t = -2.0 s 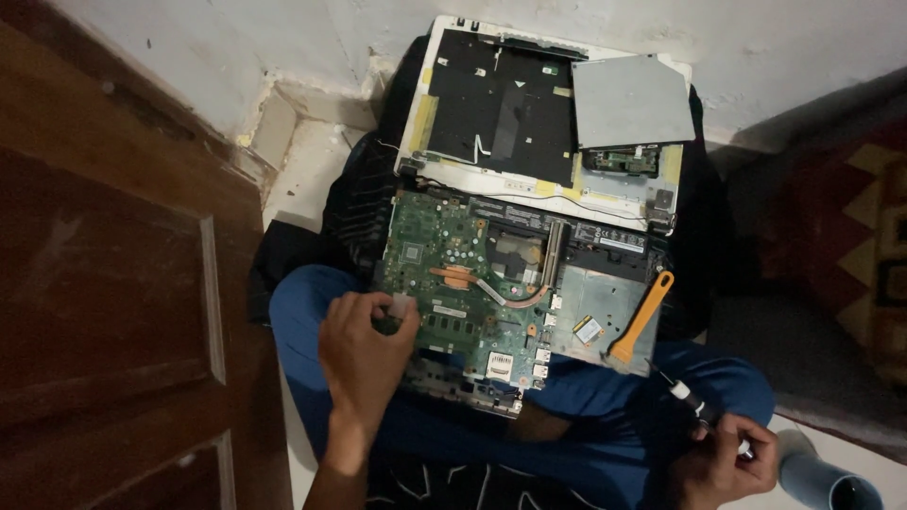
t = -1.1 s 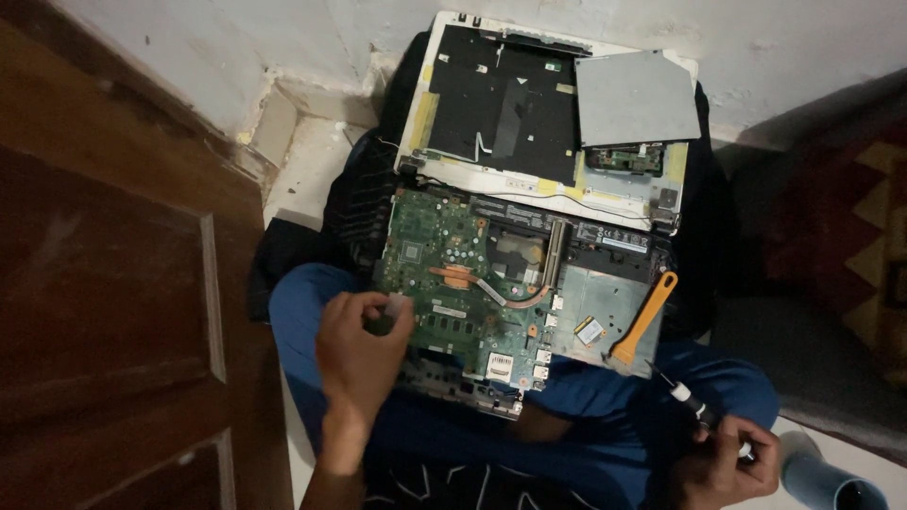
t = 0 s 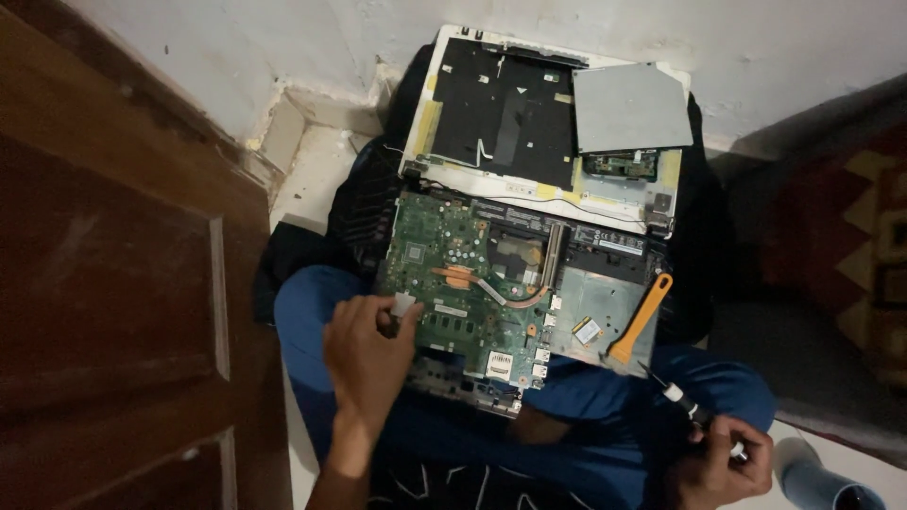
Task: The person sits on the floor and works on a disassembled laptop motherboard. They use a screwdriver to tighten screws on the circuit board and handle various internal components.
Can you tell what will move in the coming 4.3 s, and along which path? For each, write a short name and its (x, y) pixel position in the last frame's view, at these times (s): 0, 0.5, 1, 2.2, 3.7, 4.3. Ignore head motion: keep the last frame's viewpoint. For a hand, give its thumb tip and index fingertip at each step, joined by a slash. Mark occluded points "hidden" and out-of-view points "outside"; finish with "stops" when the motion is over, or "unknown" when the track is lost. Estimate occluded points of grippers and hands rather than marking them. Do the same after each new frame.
small pale square pad: (402, 303) (404, 301) (395, 297) (451, 327) (483, 370) (499, 375)
left hand: (418, 310)/(400, 319) (411, 311)/(396, 300) (400, 311)/(393, 297) (446, 335)/(452, 323) (484, 343)/(498, 349) (505, 350)/(512, 366)

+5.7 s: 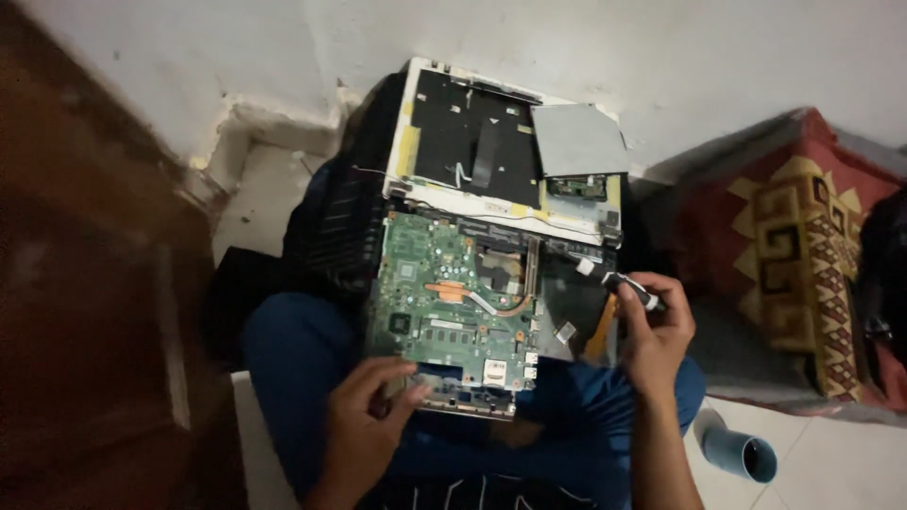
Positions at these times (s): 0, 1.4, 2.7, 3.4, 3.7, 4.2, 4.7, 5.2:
black and white screwdriver: (612, 280) (673, 404) (520, 282) (520, 281) (503, 277) (477, 272) (472, 266) (485, 261)
small pale square pad: (422, 382) (595, 296) hidden hidden hidden hidden hidden hidden
left hand: (428, 386)/(421, 368) (551, 299)/(544, 266) (470, 293)/(440, 275) stops
right hand: (627, 288)/(634, 283) (694, 408)/(688, 410) (521, 290)/(527, 276) (524, 288)/(527, 277) (497, 289)/(508, 276) (491, 282)/(489, 284) (477, 280)/(471, 268) (494, 282)/(475, 239)

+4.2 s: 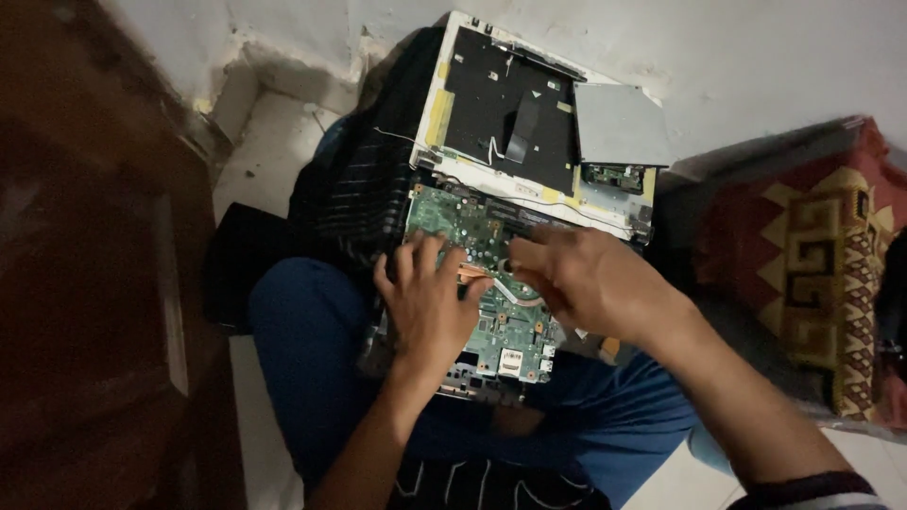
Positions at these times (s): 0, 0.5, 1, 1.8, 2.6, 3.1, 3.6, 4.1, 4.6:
black and white screwdriver: (513, 265) (509, 258) (523, 255) (532, 259) (538, 255) (533, 261) stops
left hand: (489, 283)/(462, 263) (487, 286)/(461, 263) (489, 284)/(460, 261) (488, 282)/(460, 259) (491, 281)/(461, 259) (490, 282)/(461, 259) (477, 298)/(475, 267) (486, 302)/(478, 275) (486, 302)/(479, 277)
right hand: (527, 278)/(525, 280) (512, 274)/(507, 261) (529, 277)/(514, 230) (543, 274)/(541, 245) (546, 277)/(541, 238) (535, 273)/(543, 252) (535, 273)/(539, 249) (528, 269)/(537, 255) (535, 287)/(536, 246)

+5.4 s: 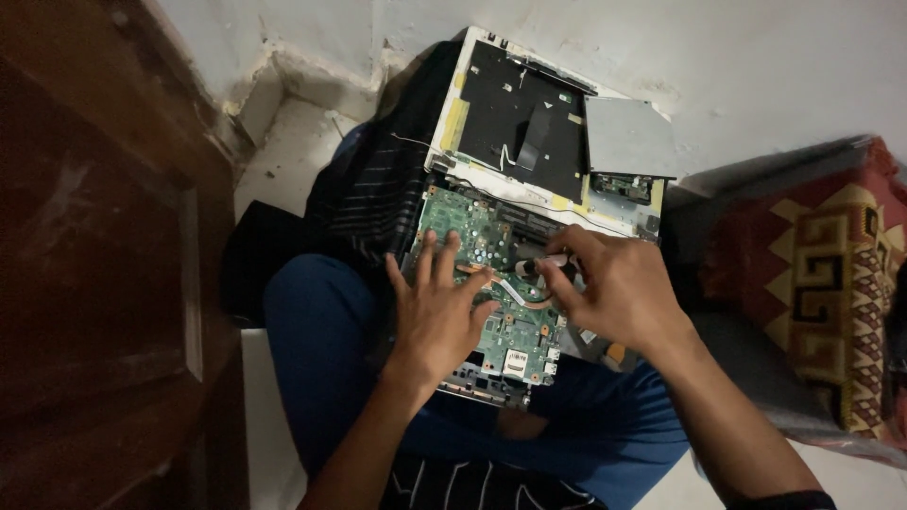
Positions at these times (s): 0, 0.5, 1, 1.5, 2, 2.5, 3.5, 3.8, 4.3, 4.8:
black and white screwdriver: (547, 264) (549, 263) (544, 265) (549, 263) (543, 267) (542, 264) (552, 275) (555, 266) (568, 254) (574, 250)
left hand: (496, 301)/(489, 276) (497, 303)/(488, 276) (496, 302)/(488, 276) (497, 303)/(488, 276) (496, 303)/(487, 276) (497, 305)/(488, 277) (499, 301)/(489, 275) (502, 297)/(487, 275) (497, 296)/(489, 274) (508, 284)/(496, 270)
right hand: (546, 271)/(551, 259) (546, 270)/(553, 258) (544, 275)/(549, 260) (547, 271)/(554, 256) (543, 279)/(545, 261) (542, 283)/(542, 253) (549, 299)/(553, 265) (555, 287)/(562, 253) (552, 279)/(567, 233) (571, 255)/(591, 230)

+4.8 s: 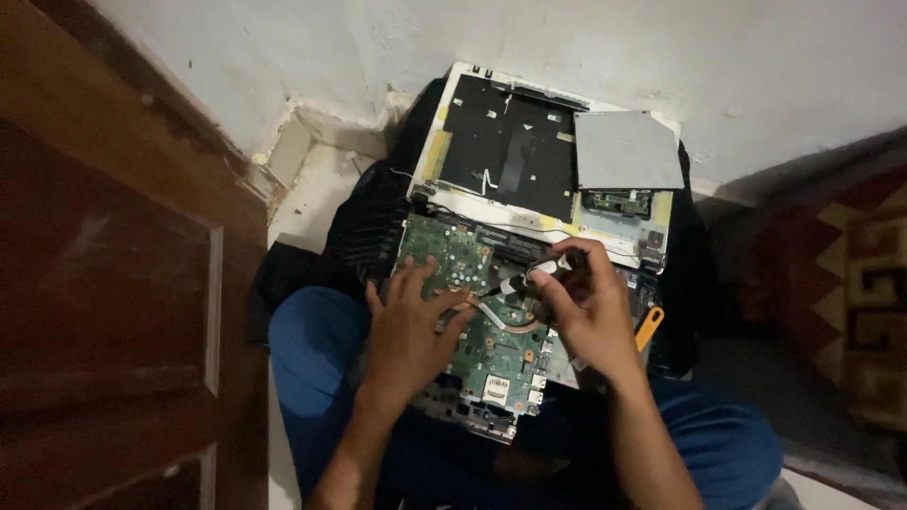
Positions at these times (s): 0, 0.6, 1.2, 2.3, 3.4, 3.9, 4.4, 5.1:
black and white screwdriver: (537, 273) (550, 272) (713, 266) (568, 280) (705, 288) (689, 286) (554, 285) (453, 291)
left hand: (471, 310)/(465, 295) (490, 304)/(487, 304) (592, 344)/(590, 347) (470, 330)/(461, 309) (595, 396)/(611, 380) (598, 397)/(602, 386) (442, 301)/(427, 282) (436, 285)/(386, 213)
right hand: (534, 278)/(553, 252) (555, 268)/(569, 248) (729, 259)/(754, 242) (571, 291)/(596, 269) (711, 287)/(740, 271) (696, 286)/(722, 268) (556, 292)/(580, 278) (451, 293)/(464, 281)

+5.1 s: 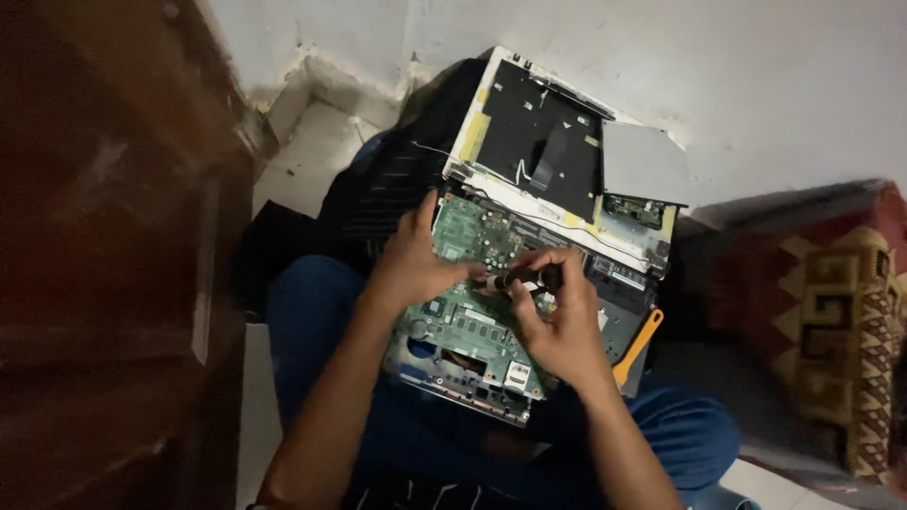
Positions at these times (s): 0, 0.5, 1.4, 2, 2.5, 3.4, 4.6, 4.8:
black and white screwdriver: (524, 280) (521, 280) (507, 280) (495, 279) (484, 280) (493, 273) (498, 275) (494, 281)
right hand: (520, 281)/(538, 272) (512, 288)/(530, 276) (496, 297)/(513, 279) (512, 304)/(504, 287) (479, 294)/(487, 287) (484, 293)/(489, 265) (496, 303)/(488, 247) (503, 308)/(485, 263)

